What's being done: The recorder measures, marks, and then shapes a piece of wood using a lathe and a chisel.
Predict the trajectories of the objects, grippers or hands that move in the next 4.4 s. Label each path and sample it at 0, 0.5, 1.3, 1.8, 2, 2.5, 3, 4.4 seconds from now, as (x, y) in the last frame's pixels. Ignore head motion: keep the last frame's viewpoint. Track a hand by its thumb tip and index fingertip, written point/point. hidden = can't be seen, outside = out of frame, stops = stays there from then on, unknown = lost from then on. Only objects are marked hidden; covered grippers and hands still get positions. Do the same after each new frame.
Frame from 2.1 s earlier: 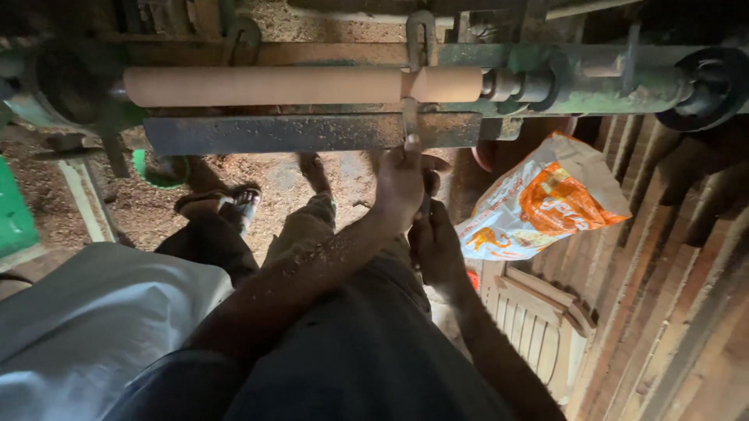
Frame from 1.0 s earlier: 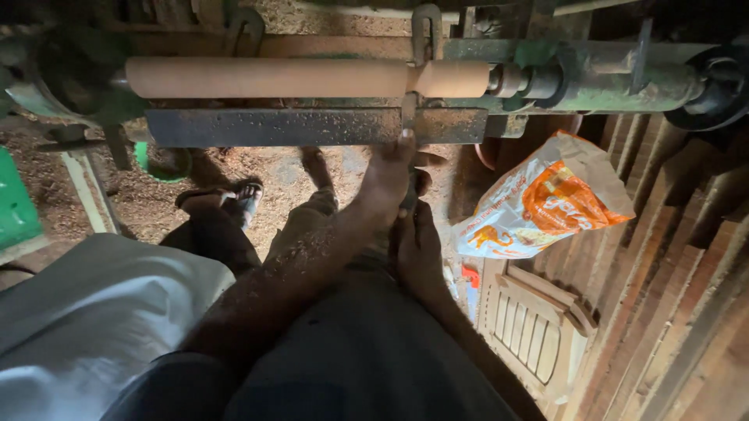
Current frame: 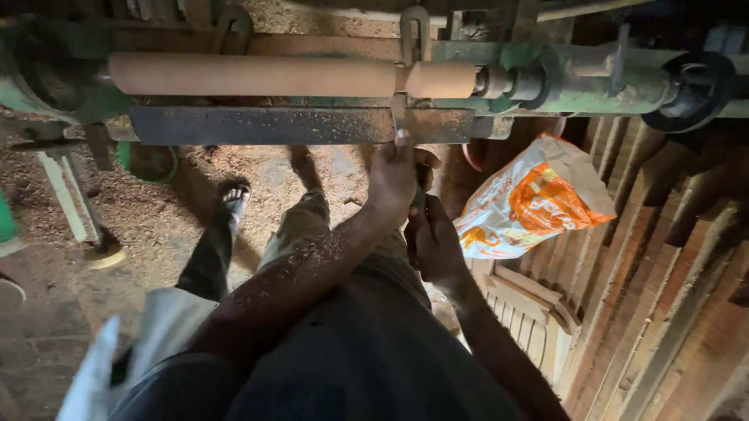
steel woodturning chisel: (418, 196) (389, 197) (427, 199) (405, 200) (412, 202) (446, 197) (412, 195) (424, 197)
left hand: (402, 130)/(428, 163) (401, 134)/(415, 154) (414, 130)/(438, 167) (419, 144)/(426, 153) (417, 143)/(426, 156) (432, 144)/(445, 150) (418, 142)/(426, 156) (420, 137)/(436, 163)
right hand: (416, 207)/(408, 209) (379, 210)/(370, 218) (428, 211)/(421, 207) (389, 227)/(387, 224) (398, 219)/(400, 219) (451, 208)/(443, 220) (402, 213)/(395, 217) (414, 210)/(409, 198)

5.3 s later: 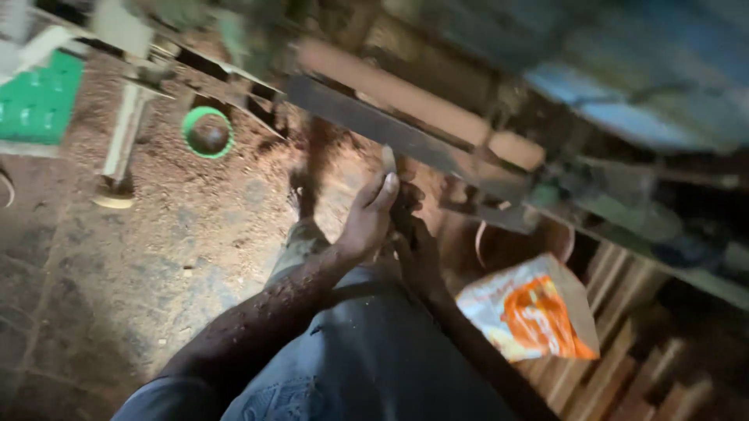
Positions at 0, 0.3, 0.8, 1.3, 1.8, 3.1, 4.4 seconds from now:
steel woodturning chisel: (397, 216) (215, 172) outside (15, 41) (6, 65) (85, 49) (63, 30)
left hand: (390, 176)/(409, 177) (218, 168)/(226, 164) outside outside/(10, 1) outside (118, 92)/(120, 68) (85, 59)/(88, 31)
right hand: (396, 235)/(398, 226) (264, 206)/(260, 194) outside (30, 14)/(28, 20) (66, 26)/(67, 24) outside outside

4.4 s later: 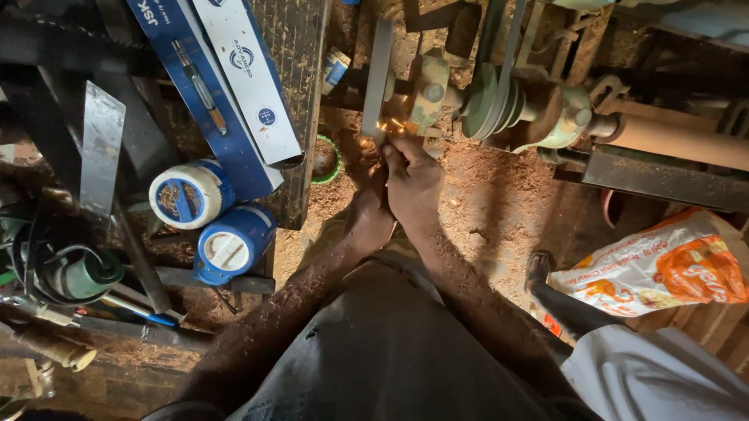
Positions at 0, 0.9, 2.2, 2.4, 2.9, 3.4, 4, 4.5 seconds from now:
steel woodturning chisel: (385, 178) (385, 178) (387, 175) (387, 173) (412, 208) (400, 200) (396, 192) (396, 189)
left hand: (397, 195)/(393, 166) (397, 201)/(392, 175) (402, 197)/(396, 169) (401, 197)/(395, 170) (410, 209)/(402, 179) (404, 213)/(391, 210) (400, 203)/(398, 198) (401, 198)/(397, 195)
right hand: (390, 148)/(391, 142) (387, 152)/(390, 141) (387, 151)/(391, 139) (390, 149)/(390, 138) (420, 161)/(403, 151) (400, 166)/(383, 166) (384, 155)/(382, 160) (383, 153)/(380, 159)

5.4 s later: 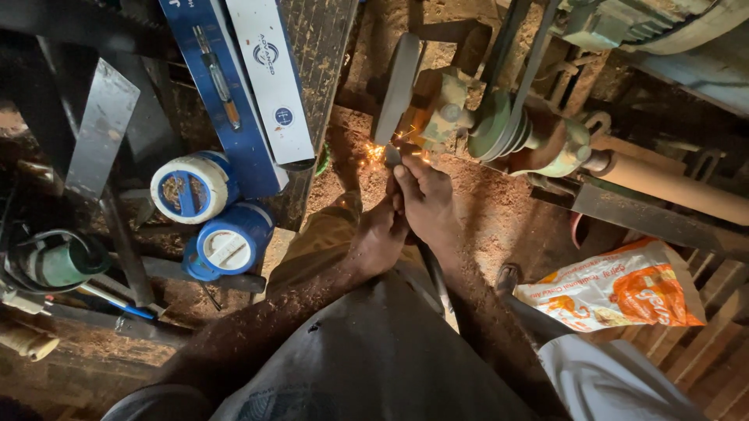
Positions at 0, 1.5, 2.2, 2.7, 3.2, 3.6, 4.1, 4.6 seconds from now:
steel woodturning chisel: (404, 201) (464, 285) (672, 326) (714, 311) (730, 306) outside (715, 297) (746, 303)
left hand: (406, 214)/(403, 211) (442, 278)/(437, 256) (679, 318)/(658, 313) (737, 274)/(728, 283) (742, 268)/(738, 276) outside (748, 266)/(742, 275) (735, 259)/(740, 270)
right hand: (396, 169)/(390, 176) (493, 313)/(469, 278) (699, 345)/outside (727, 327)/(729, 305) (736, 324)/(725, 313) outside/(738, 336) (703, 307)/(681, 303) outside/(742, 329)

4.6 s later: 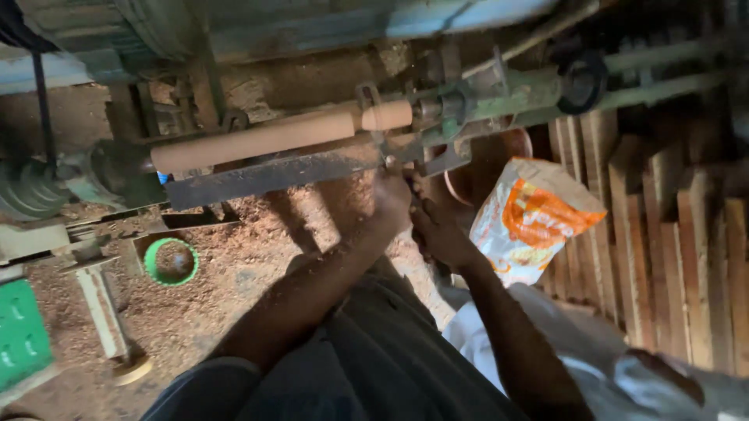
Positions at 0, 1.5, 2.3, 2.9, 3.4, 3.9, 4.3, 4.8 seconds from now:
steel woodturning chisel: (412, 194) (416, 196) (387, 196) (403, 192) (425, 182) (400, 197) (393, 195) (418, 186)
right hand: (412, 211)/(415, 222) (419, 203)/(419, 216) (389, 208)/(375, 225) (405, 206)/(405, 223) (432, 202)/(422, 189) (399, 209)/(393, 211) (389, 221)/(387, 212) (422, 194)/(424, 205)

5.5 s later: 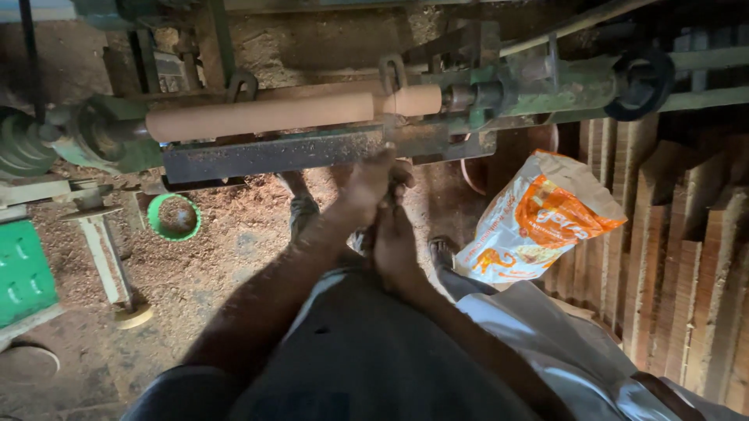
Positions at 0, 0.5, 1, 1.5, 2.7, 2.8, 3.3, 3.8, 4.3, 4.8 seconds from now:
steel woodturning chisel: (391, 196) (405, 194) (422, 196) (402, 194) (412, 191) (403, 190) (411, 198) (466, 194) (455, 187) (440, 198)
left hand: (386, 148)/(403, 170) (395, 146)/(410, 166) (393, 148)/(415, 162) (390, 147)/(409, 174) (395, 148)/(414, 168) (395, 146)/(412, 165) (410, 154)/(426, 168) (453, 150)/(466, 160) (443, 144)/(456, 162) (431, 156)/(444, 173)
right hand: (387, 202)/(371, 221) (401, 225)/(403, 196) (425, 198)/(423, 203) (398, 219)/(405, 205) (413, 206)/(408, 193) (402, 212)/(399, 196) (416, 209)/(398, 220) (472, 203)/(469, 212) (459, 203)/(458, 211) (440, 214)/(432, 221)

